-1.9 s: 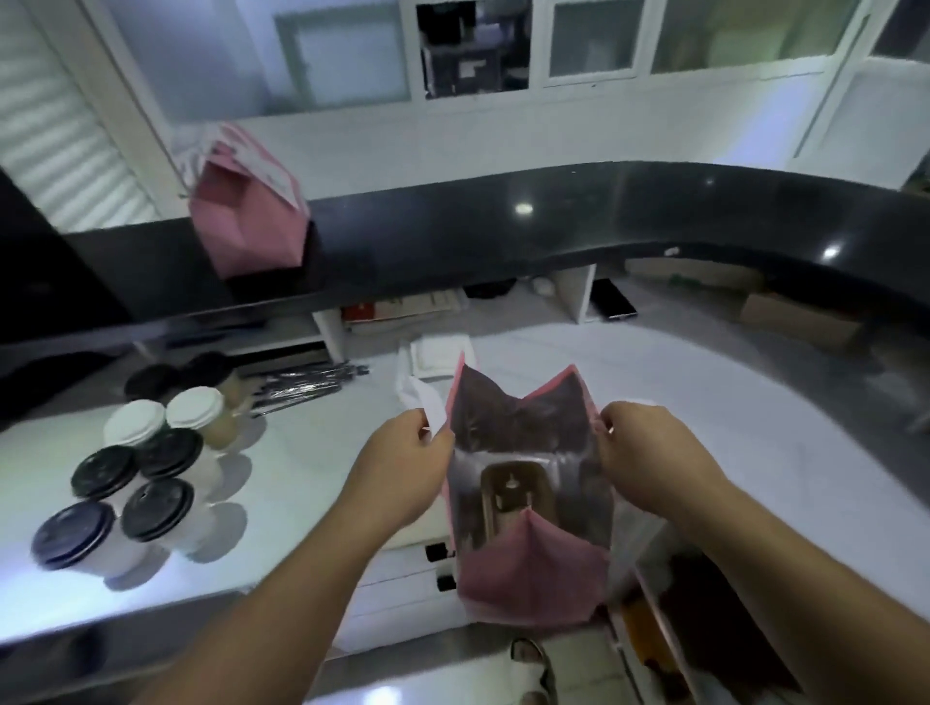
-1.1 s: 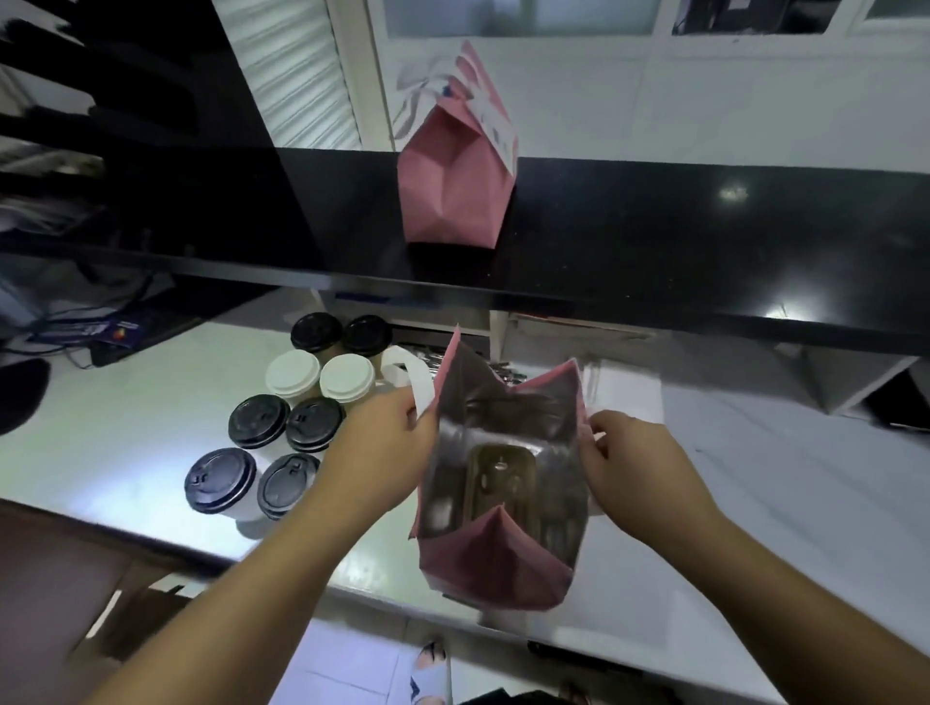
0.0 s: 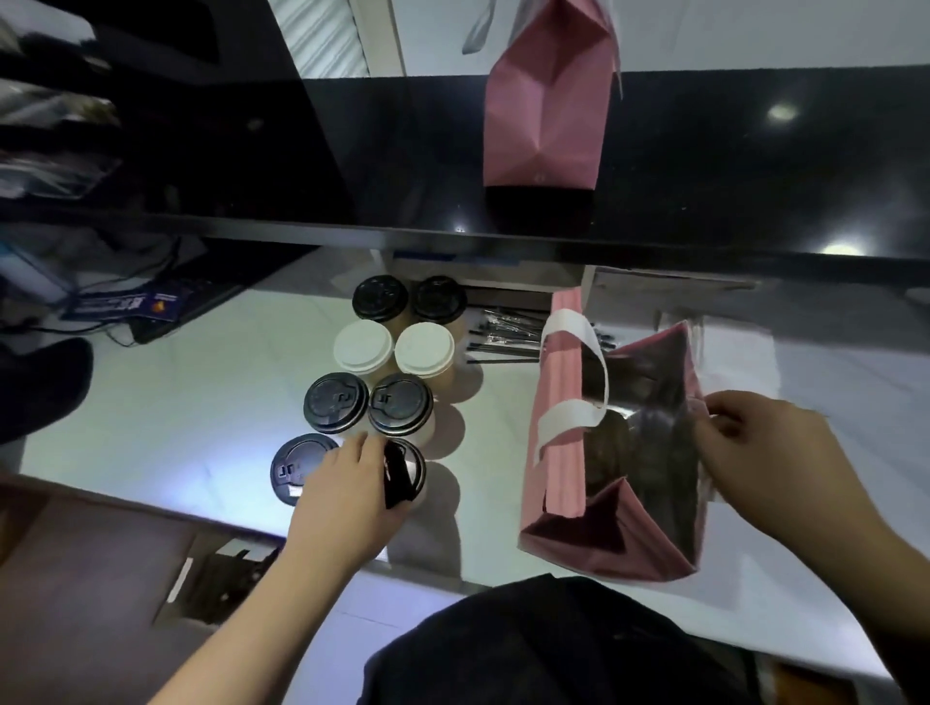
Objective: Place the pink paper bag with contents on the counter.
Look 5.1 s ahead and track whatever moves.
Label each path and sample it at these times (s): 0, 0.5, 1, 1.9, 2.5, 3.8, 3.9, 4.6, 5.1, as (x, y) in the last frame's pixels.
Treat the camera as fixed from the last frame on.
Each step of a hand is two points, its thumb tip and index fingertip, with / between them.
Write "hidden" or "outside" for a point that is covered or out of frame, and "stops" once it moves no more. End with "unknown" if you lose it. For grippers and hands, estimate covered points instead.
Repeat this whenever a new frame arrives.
pink insulated bag with white handles: (618, 451) (635, 450) (672, 460) (674, 453) (670, 448) (655, 457) (653, 458) (660, 456) (677, 489)
white paper cup with black lid: (398, 472) (433, 382) (677, 415) (655, 423) (657, 432) (667, 422) stops
white paper cup with black lid: (302, 467) (302, 467) (302, 467) (302, 467) (302, 467) (315, 461) (317, 461) (314, 422) (720, 383)
left hand: (410, 496)/(386, 456) (456, 439)/(416, 319) (693, 457)/(707, 361) (637, 443)/(664, 384) (628, 431)/(666, 386) (351, 484)/(307, 464) (345, 486)/(306, 462) (339, 463)/(269, 377) (710, 438)/(761, 299)
right hand: (689, 400)/(682, 428) (723, 396)/(724, 444) (762, 410)/(774, 464) (769, 416)/(781, 462) (765, 408)/(779, 457) (718, 412)/(715, 424) (721, 413)/(719, 431) (730, 413)/(729, 436) (752, 425)/(761, 463)

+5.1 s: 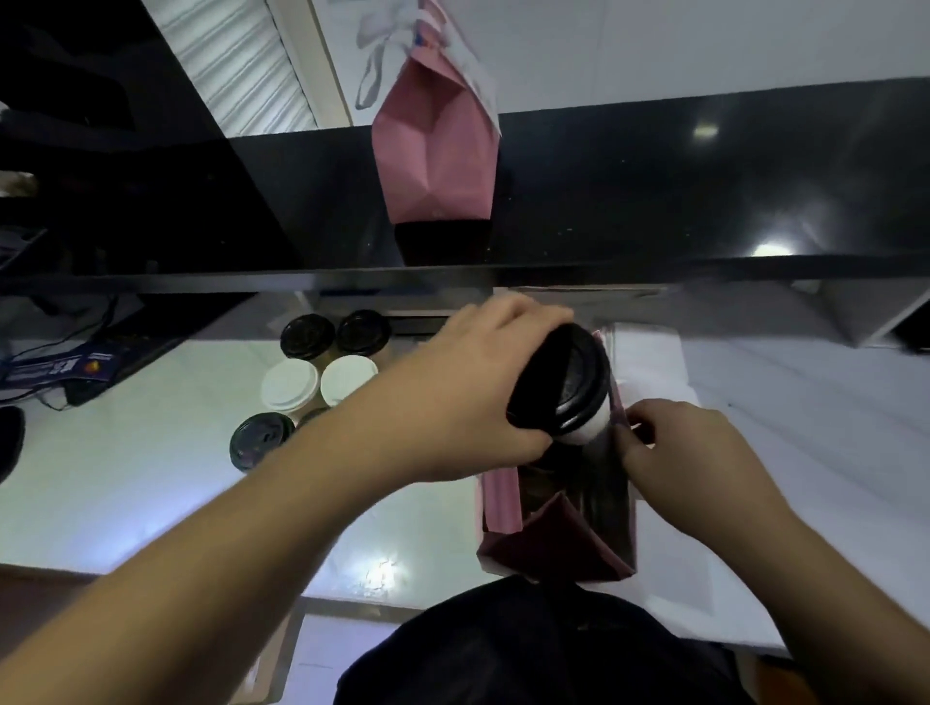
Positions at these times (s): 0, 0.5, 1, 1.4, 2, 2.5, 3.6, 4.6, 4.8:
pink insulated bag with white handles: (559, 487) (565, 461) (561, 460) (557, 461) (550, 453) (605, 433) (606, 426) (607, 431) (616, 444)
white paper cup with black lid: (564, 384) (569, 474) (569, 501) (565, 514) (559, 505) (600, 477) stops
wrapped black straws: hidden hidden hidden hidden hidden (476, 364) (463, 382) (506, 238) (624, 274)
left hand: (549, 434)/(578, 307) (531, 487)/(586, 428) (524, 478)/(593, 448) (520, 486)/(589, 464) (510, 476)/(576, 461) (445, 347)/(452, 350) (453, 392)/(462, 388) (504, 239)/(516, 213) (625, 277)/(644, 257)
right hand: (616, 420)/(628, 453) (651, 420)/(661, 455) (652, 425)/(664, 463) (652, 425)/(655, 456) (659, 419)/(663, 454) (703, 407)/(708, 446) (674, 391)/(687, 440) (678, 403)/(681, 433) (686, 403)/(697, 433)

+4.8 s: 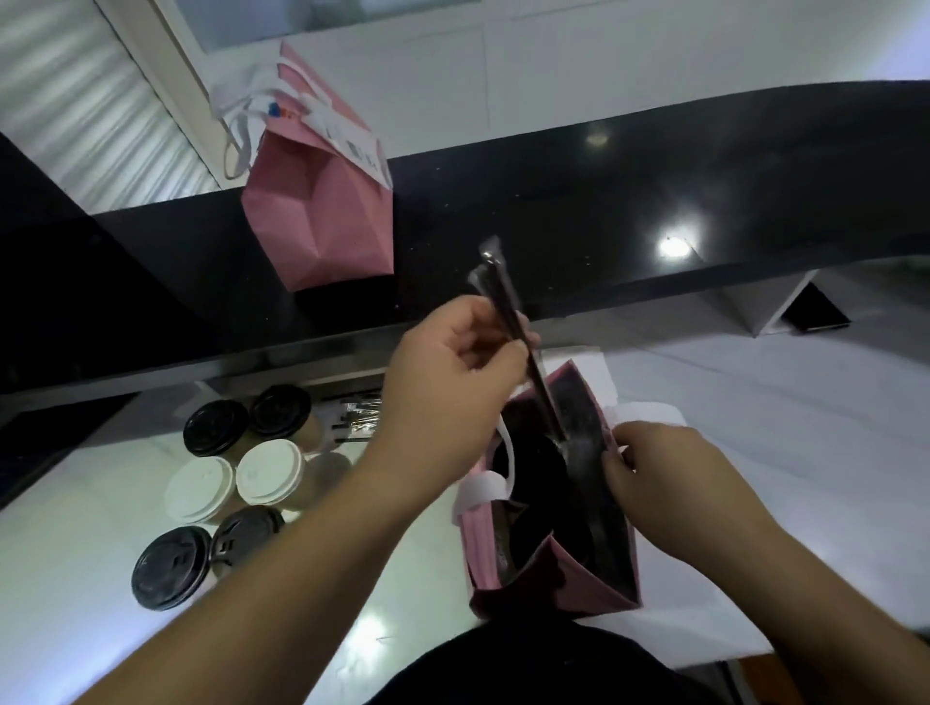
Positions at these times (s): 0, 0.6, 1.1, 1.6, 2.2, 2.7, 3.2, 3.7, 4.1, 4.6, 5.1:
pink insulated bag with white handles: (552, 501) (553, 506) (546, 499) (531, 498) (529, 496) (528, 498) (528, 471) (526, 466) (522, 468) (519, 480) (509, 489)
wrapped black straws: (520, 342) (587, 470) hidden hidden hidden hidden hidden hidden hidden hidden hidden
white paper napkin: (584, 366) (584, 366) (584, 366) (584, 366) (584, 366) (584, 366) (584, 366) (567, 376) (594, 343) (628, 352) (478, 403)
left hand: (521, 346)/(534, 326) (547, 425)/(573, 430) (505, 527)/(446, 506) (486, 504)/(453, 470) (445, 411)/(458, 403) (452, 423)/(468, 422) (453, 414)/(474, 411) (451, 410)/(470, 413) (449, 403)/(463, 403) (448, 390)/(466, 385) (443, 376)/(463, 380)
right hand: (611, 446)/(626, 476) (630, 448)/(638, 477) (588, 433)/(595, 392) (567, 384)/(558, 383) (620, 460)/(599, 465) (644, 394)/(627, 402) (557, 403)/(557, 386) (576, 366)/(588, 386) (615, 320)/(608, 335) (661, 290)/(643, 290) (501, 440)/(479, 393)

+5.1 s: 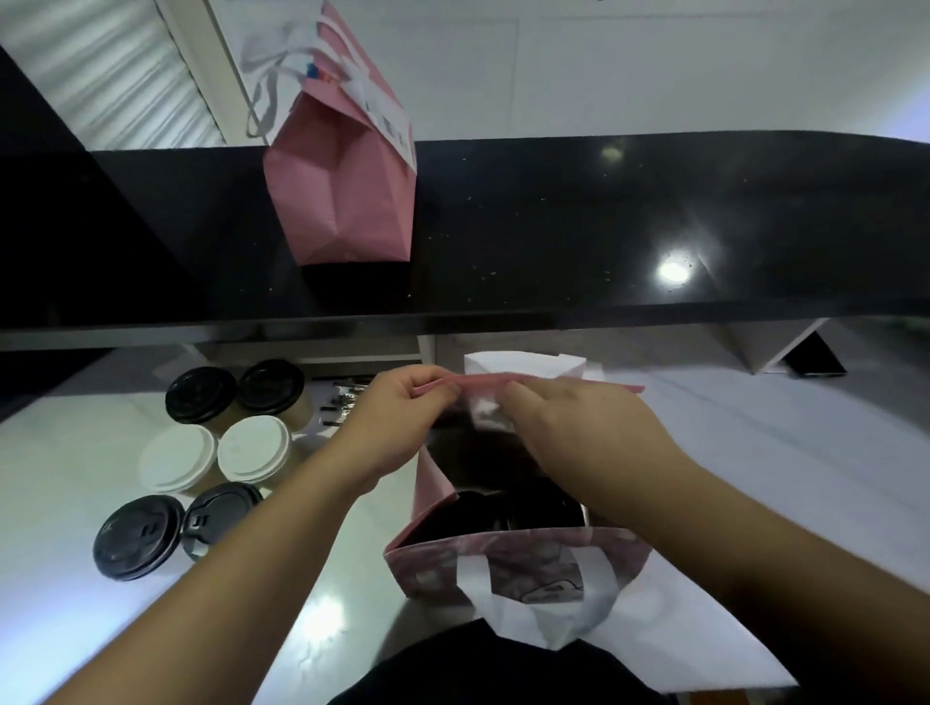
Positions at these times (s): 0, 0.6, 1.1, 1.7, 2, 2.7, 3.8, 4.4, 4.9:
pink insulated bag with white handles: (511, 501) (506, 508) (527, 507) (527, 517) (528, 516) (523, 525) (525, 529) (523, 526) (546, 529)
white paper napkin: (491, 410) (502, 515) (520, 517) (520, 517) hidden hidden hidden hidden hidden
left hand: (456, 376)/(475, 382) (464, 393)/(476, 392) (418, 418)/(415, 392) (430, 502)/(460, 479) (444, 480)/(417, 415) (439, 503)/(453, 476) (504, 464)/(502, 450) (424, 457)/(443, 445) (410, 422)/(424, 400)
right hand: (509, 450)/(493, 399) (525, 477)/(498, 485) (642, 574)/(618, 491) (615, 493)/(596, 486) (610, 483)/(628, 413) (608, 497)/(611, 477) (608, 490)/(603, 485) (620, 483)/(602, 450) (605, 467)/(611, 487)

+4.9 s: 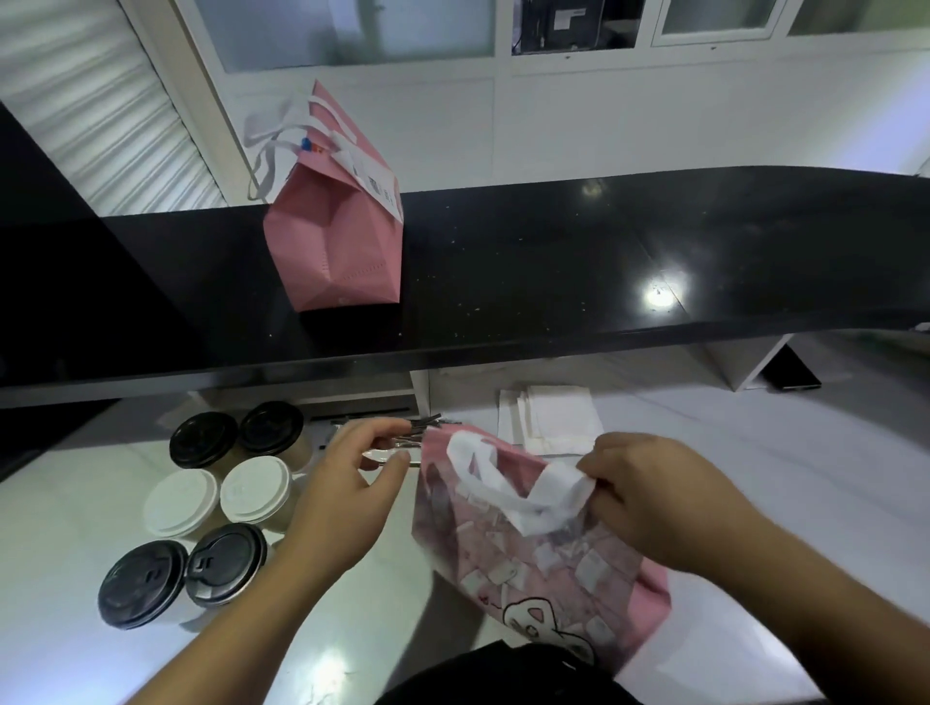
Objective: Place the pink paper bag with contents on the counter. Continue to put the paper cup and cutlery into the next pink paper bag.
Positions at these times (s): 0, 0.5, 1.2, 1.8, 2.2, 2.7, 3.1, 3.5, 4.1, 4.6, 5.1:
pink insulated bag with white handles: (538, 549) (551, 251) (457, 218) (455, 207) stops
left hand: (403, 452)/(414, 430) (477, 305)/(477, 267) (433, 268)/(409, 221) (439, 300)/(413, 260) (508, 402)/(487, 347) (660, 621)/(656, 535) outside unknown
right hand: (585, 483)/(593, 503) (615, 99)/(651, 143) (464, 111)/(463, 120) (460, 137)/(490, 125) (554, 370)/(567, 339) (708, 639)/(748, 604) outside unknown

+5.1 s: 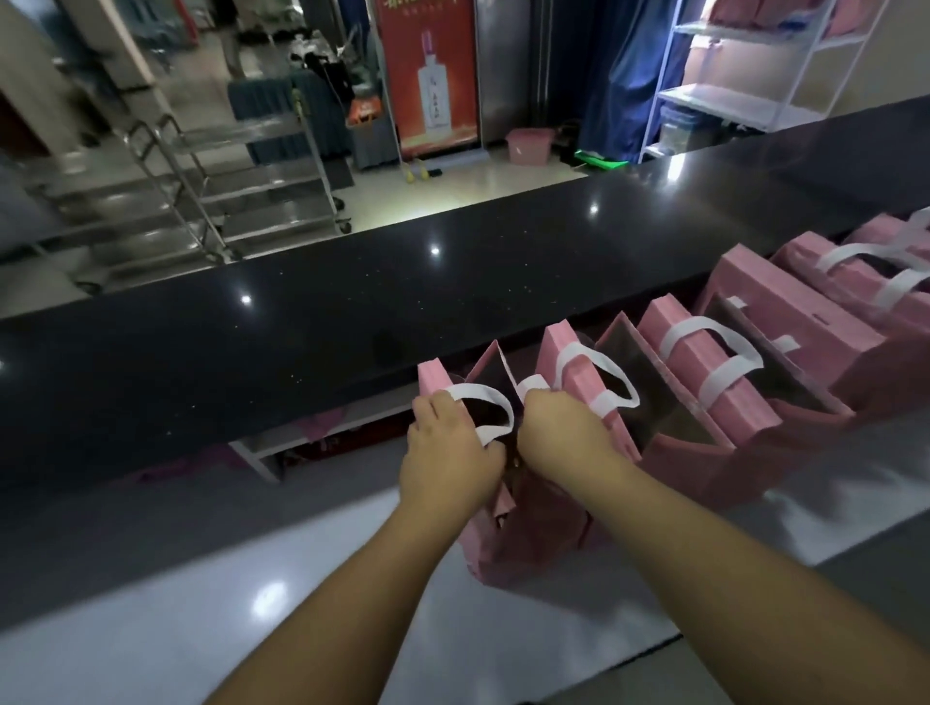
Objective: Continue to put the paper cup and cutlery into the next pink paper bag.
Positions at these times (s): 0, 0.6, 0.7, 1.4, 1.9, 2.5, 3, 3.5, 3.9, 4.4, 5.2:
pink insulated bag with white handles: (501, 465) (434, 492) (404, 517) outside hidden hidden hidden hidden hidden hidden hidden
left hand: (493, 441)/(449, 409) (350, 491)/(359, 505) (300, 528)/(308, 546) unknown
right hand: (537, 426)/(533, 409) (476, 444)/(459, 427) (437, 466)/(427, 455) outside unknown

